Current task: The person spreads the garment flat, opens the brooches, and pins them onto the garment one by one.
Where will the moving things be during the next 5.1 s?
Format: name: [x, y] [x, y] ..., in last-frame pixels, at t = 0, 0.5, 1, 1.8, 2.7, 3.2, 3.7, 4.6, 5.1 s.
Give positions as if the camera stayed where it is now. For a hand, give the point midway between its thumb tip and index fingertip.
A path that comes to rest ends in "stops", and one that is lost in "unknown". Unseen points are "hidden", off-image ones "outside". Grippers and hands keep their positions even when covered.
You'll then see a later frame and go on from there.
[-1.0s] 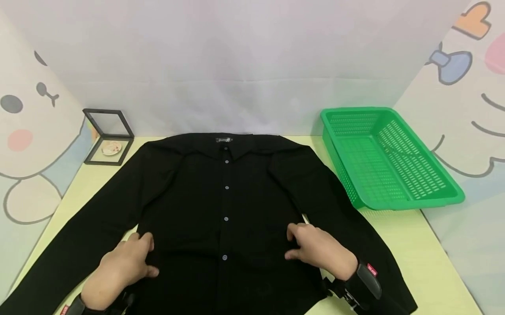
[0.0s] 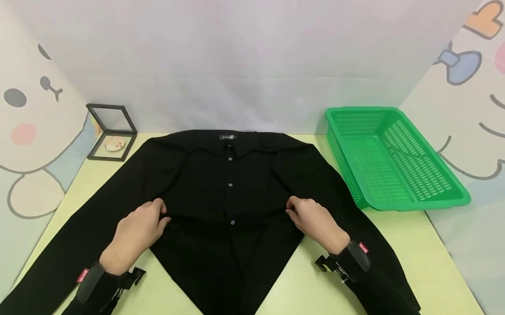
black button-up shirt: [231, 214] [231, 216] [232, 202] [231, 203] [230, 217] stops
left hand: [171, 217] [198, 251] [170, 213] [174, 211] [183, 261] [176, 244] [182, 254] [183, 271] [171, 248]
right hand: [291, 212] [278, 238] [301, 204] [293, 195] [288, 244] [299, 250] [304, 238] [300, 250] [309, 250]

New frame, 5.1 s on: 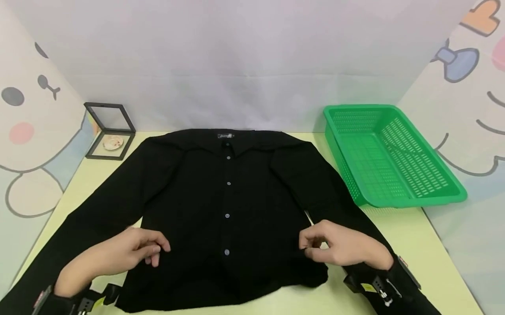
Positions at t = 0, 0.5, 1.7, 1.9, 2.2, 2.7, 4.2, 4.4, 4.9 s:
left hand: [170, 246] [183, 246] [202, 274] [197, 261] [196, 253] [200, 247] [189, 177] [189, 176] [234, 263]
right hand: [307, 248] [291, 251] [291, 246] [291, 246] [291, 248] [292, 242] [275, 173] [276, 172] [267, 200]

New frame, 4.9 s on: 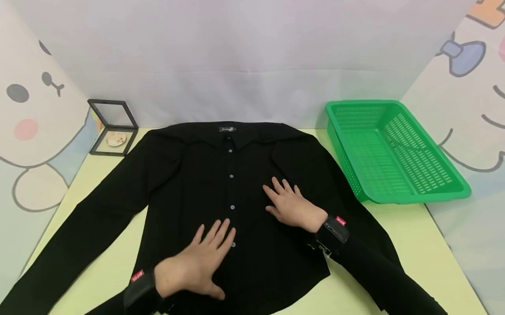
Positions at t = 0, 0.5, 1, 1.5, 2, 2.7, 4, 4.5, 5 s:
left hand: [235, 258] [239, 276] [234, 304] [239, 310] [237, 312] [191, 167] [189, 149] [172, 180] [113, 201]
right hand: [268, 196] [268, 196] [268, 196] [241, 267] [237, 283] [282, 159] [277, 151] [294, 172] [309, 188]

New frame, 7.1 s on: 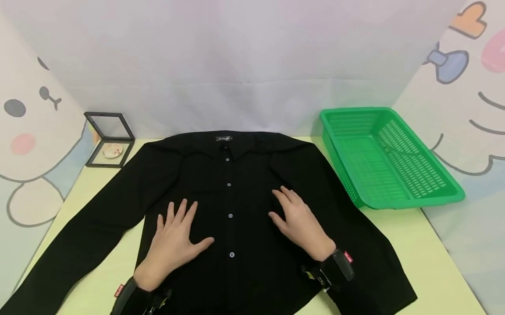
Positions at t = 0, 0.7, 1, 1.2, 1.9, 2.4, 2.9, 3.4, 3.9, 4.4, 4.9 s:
round pin badge brooch: [112, 151] [112, 151] [112, 151] [112, 151] [112, 151] hidden hidden hidden hidden [172, 154] [212, 169]
left hand: [207, 219] [217, 211] [208, 208] [193, 201] [143, 158] [134, 139] [130, 150] [122, 150] [139, 146] [179, 150] [214, 167]
right hand: [274, 202] [261, 206] [258, 205] [261, 203] [264, 205] [265, 206] unknown

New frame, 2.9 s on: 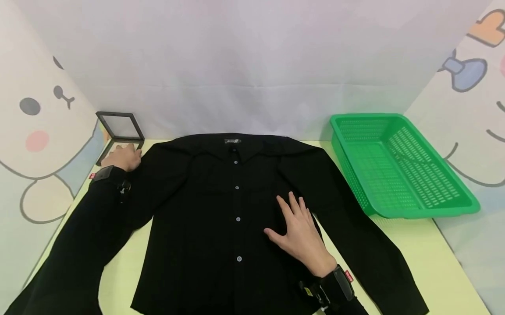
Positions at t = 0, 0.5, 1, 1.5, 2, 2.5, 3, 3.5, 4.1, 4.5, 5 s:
round pin badge brooch: hidden hidden hidden [182, 156] [222, 173] [237, 178] [251, 189] [261, 190] [261, 187] [263, 189] [266, 182]
left hand: [140, 150] [132, 150] [149, 146] [189, 152] [224, 170] [239, 176] [252, 185] [262, 187] [259, 185] [261, 187] [264, 191]

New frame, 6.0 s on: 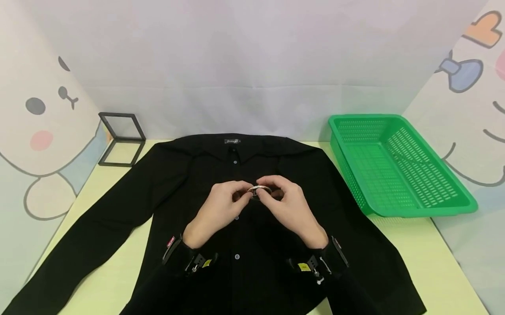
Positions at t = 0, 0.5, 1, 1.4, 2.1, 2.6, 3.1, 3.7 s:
left hand: [256, 192] [256, 193] [257, 190] [256, 188] [253, 182] [257, 186] [260, 189] [255, 184]
right hand: [262, 186] [260, 192] [263, 192] [264, 188] [265, 183] [265, 184] [271, 179] [266, 186]

